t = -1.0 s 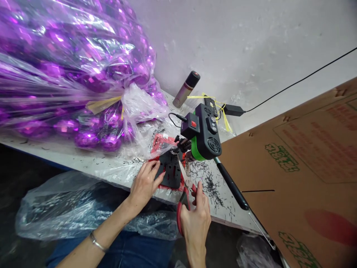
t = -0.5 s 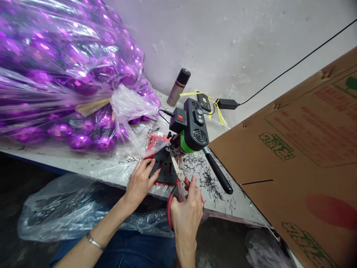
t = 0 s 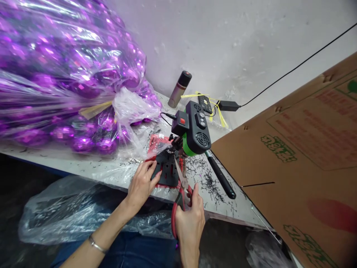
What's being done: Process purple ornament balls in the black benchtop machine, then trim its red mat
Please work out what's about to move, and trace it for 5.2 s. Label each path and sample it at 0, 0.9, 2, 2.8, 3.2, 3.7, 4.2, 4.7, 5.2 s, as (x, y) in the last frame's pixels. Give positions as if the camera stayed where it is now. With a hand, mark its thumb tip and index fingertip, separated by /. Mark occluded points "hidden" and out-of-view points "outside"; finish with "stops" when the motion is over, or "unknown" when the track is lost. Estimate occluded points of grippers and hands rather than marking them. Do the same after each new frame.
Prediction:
red-handled scissors: (184, 187) (183, 187) (189, 185) (191, 187) (187, 182) (189, 187) (188, 186) (188, 189) (185, 182)
right hand: (180, 195)/(195, 180) (178, 193)/(190, 180) (187, 195)/(197, 177) (188, 196)/(197, 178) (187, 193)/(199, 177) (190, 197)/(198, 178) (188, 197)/(198, 179) (187, 198)/(198, 180) (185, 197)/(197, 180)

